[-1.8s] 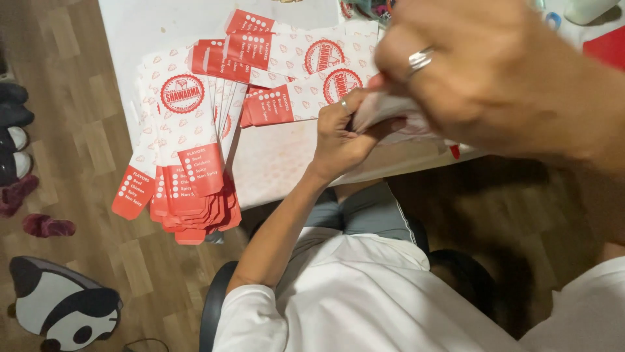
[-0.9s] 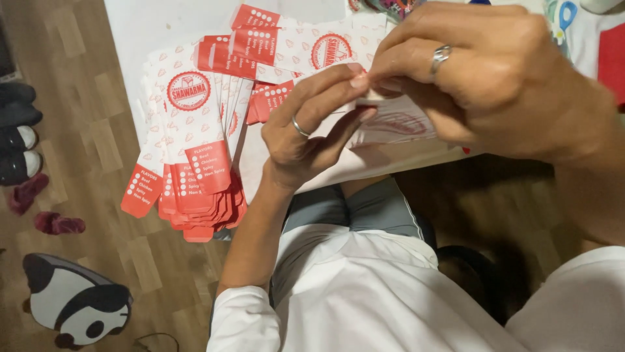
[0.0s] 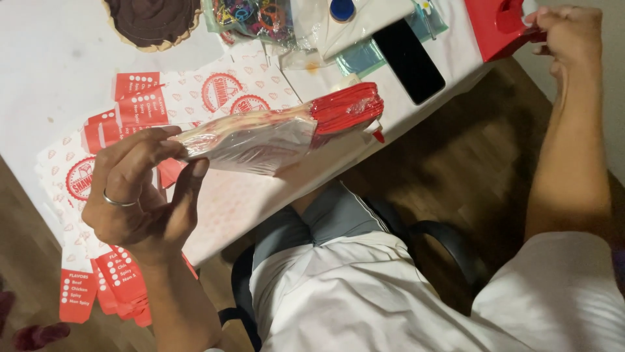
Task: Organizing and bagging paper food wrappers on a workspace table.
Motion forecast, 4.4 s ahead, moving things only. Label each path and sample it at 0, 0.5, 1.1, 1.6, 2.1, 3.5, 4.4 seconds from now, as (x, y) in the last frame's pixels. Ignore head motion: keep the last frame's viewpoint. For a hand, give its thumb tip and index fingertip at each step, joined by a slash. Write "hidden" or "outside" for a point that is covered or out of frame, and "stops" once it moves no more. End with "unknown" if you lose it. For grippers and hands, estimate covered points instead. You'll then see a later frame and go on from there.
plastic-wrapped pack of shawarma wrappers: (278, 132) (282, 131) (282, 129) (287, 134) (253, 155) (276, 159) (273, 164)
left hand: (198, 150)/(163, 147) (197, 145)/(165, 145) (200, 150)/(163, 147) (206, 156)/(182, 145) (154, 181)/(166, 153) (201, 164)/(158, 146) (199, 85)/(185, 78)
right hand: (540, 17)/(533, 19) (546, 22)/(557, 17) (530, 57)/(536, 58) (572, 18)/(563, 23) (317, 120)/(308, 110) (231, 125)/(246, 115) (313, 88)/(320, 91)

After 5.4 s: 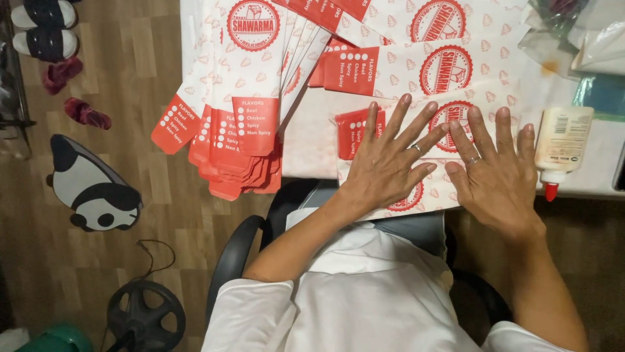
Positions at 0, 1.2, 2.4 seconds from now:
plastic-wrapped pack of shawarma wrappers: (430, 152) (441, 163) (446, 126)
left hand: (438, 166)/(448, 124) (363, 165)/(340, 156) (297, 128)/(325, 114)
right hand: (449, 165)/(453, 123) (502, 170)/(517, 164) (532, 142)/(568, 106)

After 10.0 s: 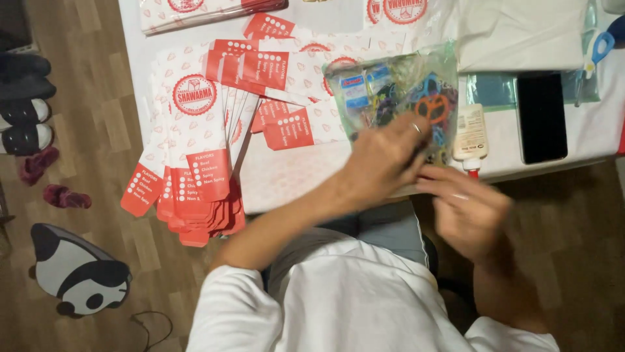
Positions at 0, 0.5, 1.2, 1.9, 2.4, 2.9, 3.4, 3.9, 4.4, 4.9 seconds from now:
translucent green plastic bag: (395, 106) (403, 115) (409, 117) (409, 121) (402, 117) (408, 124) (412, 118) stops
colorful peace-sign cloth: (418, 112) (418, 124) (422, 131) (429, 130) (427, 126) (420, 135) (422, 141) (416, 137) (415, 129) (437, 127)
left hand: (421, 152)/(425, 131) (428, 190)/(433, 182) (391, 179)/(392, 173) (389, 193)/(386, 195) (375, 165)/(360, 168) (339, 129)/(337, 109) (334, 117)/(335, 113) (334, 115)/(331, 104) (420, 197)/(414, 173) (392, 148)/(409, 134)
right hand: (441, 178)/(426, 184) (415, 168)/(421, 156) (435, 134)/(443, 114) (423, 150)/(424, 152) (385, 144)/(380, 112) (354, 144)/(376, 91) (400, 135)/(426, 102) (375, 150)/(407, 85) (419, 170)/(447, 123) (462, 132)/(460, 100)

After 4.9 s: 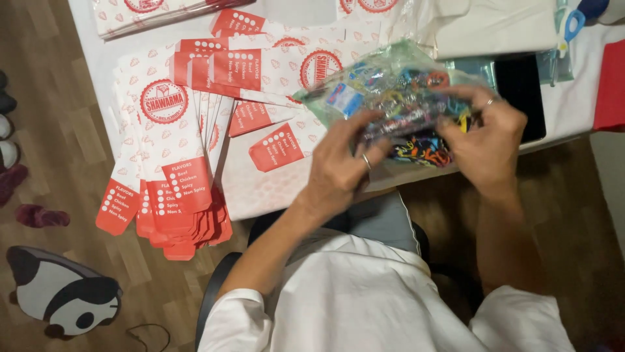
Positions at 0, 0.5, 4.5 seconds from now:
translucent green plastic bag: (391, 108) (386, 121) (391, 137)
colorful peace-sign cloth: (418, 117) (388, 105) hidden
left hand: (374, 142)/(391, 127) (374, 114)/(368, 90) (551, 298)/(606, 190)
right hand: (444, 120)/(440, 87) (410, 133)/(414, 76) unknown

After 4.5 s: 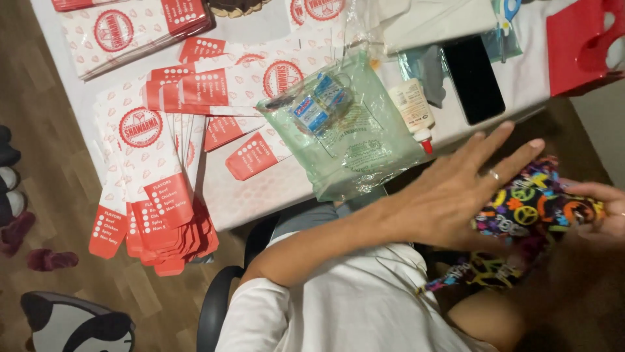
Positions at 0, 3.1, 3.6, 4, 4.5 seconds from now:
translucent green plastic bag: (344, 127) outside outside hidden hidden
clear bag of white sheets: (435, 22) hidden (432, 45) (343, 122) (315, 129)
left hand: (513, 256)/(536, 143) outside (344, 76)/(341, 65) (280, 104)/(264, 118) (224, 132)/(221, 123)

